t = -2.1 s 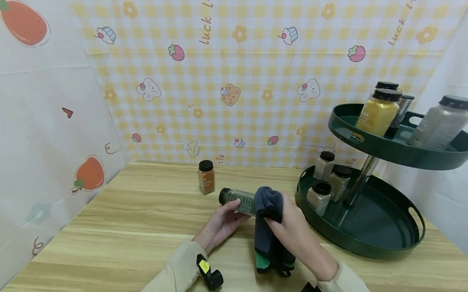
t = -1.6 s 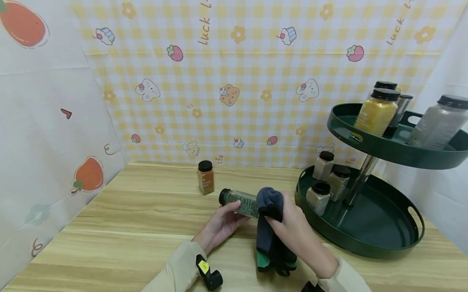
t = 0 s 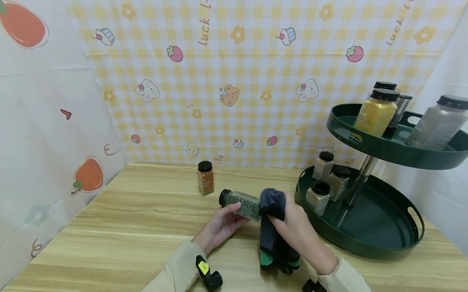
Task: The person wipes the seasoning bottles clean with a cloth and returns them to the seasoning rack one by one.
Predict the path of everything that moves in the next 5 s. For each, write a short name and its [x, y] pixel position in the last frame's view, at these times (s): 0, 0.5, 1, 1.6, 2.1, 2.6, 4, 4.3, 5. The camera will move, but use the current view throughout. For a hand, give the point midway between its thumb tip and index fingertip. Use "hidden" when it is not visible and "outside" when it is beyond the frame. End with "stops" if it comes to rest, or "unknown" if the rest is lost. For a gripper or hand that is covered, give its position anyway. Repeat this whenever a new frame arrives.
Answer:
dark blue and green cloth: [273, 229] [268, 231] [272, 229] [272, 229] [279, 235] [282, 231] [292, 256] stops
left hand: [240, 202] [239, 201] [240, 202] [240, 202] [239, 200] [233, 195] stops
right hand: [271, 206] [265, 209] [269, 207] [270, 207] [275, 206] [273, 217] [326, 225] [341, 235] [320, 222]

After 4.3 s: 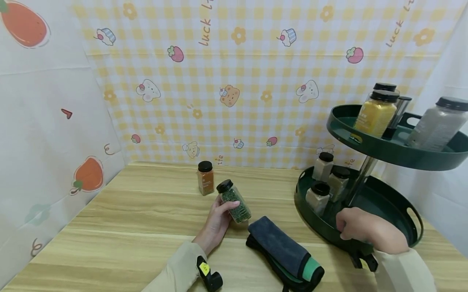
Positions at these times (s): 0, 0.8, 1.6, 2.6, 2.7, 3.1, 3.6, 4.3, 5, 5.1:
green herb jar with black lid: [234, 201] [234, 201] [234, 202] [260, 182] [269, 181] [304, 187] [316, 196] [327, 196] [334, 193] [332, 194]
left hand: [233, 196] [233, 197] [233, 197] [259, 178] [269, 177] [306, 186] [316, 194] [320, 208] [324, 203] [324, 198]
right hand: [340, 235] [320, 223] [339, 230] [324, 225] unknown

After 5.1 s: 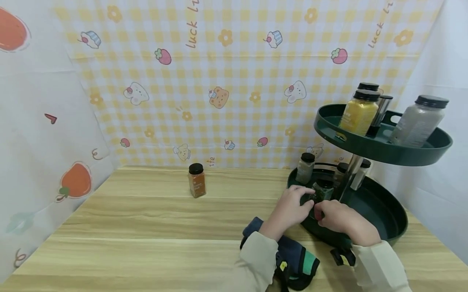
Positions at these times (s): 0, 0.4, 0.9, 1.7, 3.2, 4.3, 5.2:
dark blue and green cloth: [287, 254] [287, 254] [287, 254] [259, 244] [269, 211] [255, 216] [255, 217]
orange spice jar with black lid: [197, 180] [197, 180] [197, 180] [196, 180] [241, 215] [243, 222] [243, 223]
left hand: [313, 197] [274, 170] [206, 161] [192, 179] [247, 220] [252, 229] [254, 228]
right hand: [318, 223] [317, 223] [315, 222] [257, 255] [270, 196] [261, 213] [262, 216]

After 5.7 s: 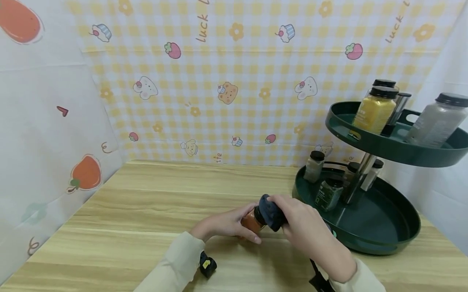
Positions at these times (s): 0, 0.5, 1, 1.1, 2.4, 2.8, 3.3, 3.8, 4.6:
dark blue and green cloth: [273, 213] [266, 221] [276, 212] [277, 211] [276, 211] [266, 222] [278, 212] [267, 222] [277, 212]

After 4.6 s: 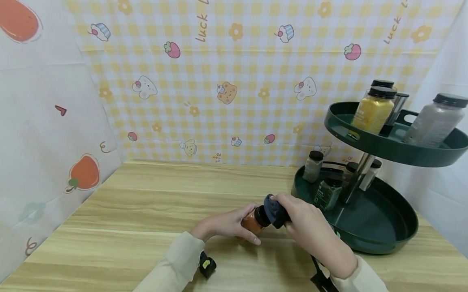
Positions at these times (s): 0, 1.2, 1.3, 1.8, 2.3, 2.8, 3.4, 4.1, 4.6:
dark blue and green cloth: [276, 212] [276, 216] [271, 219] [274, 216] [269, 220] [276, 214] [291, 233] [279, 227] [278, 222]
left hand: [261, 229] [260, 228] [261, 228] [261, 226] [260, 225] [259, 222] [248, 206] [256, 216] [253, 217]
right hand: [276, 211] [275, 214] [271, 216] [275, 214] [269, 217] [275, 212] [278, 208] [268, 212] [280, 222]

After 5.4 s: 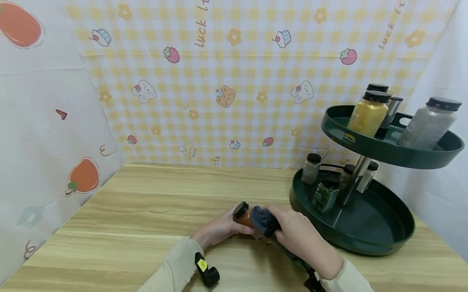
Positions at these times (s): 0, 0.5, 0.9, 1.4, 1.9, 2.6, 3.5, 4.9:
dark blue and green cloth: [268, 223] [271, 222] [262, 223] [273, 223] [266, 226] [263, 222] [269, 222] [255, 226]
orange spice jar with black lid: [249, 219] [252, 222] [245, 217] [252, 223] [245, 217] [246, 217] [251, 221] [240, 214]
right hand: [267, 221] [272, 223] [263, 222] [275, 223] [263, 222] [263, 223] [270, 224] [256, 225]

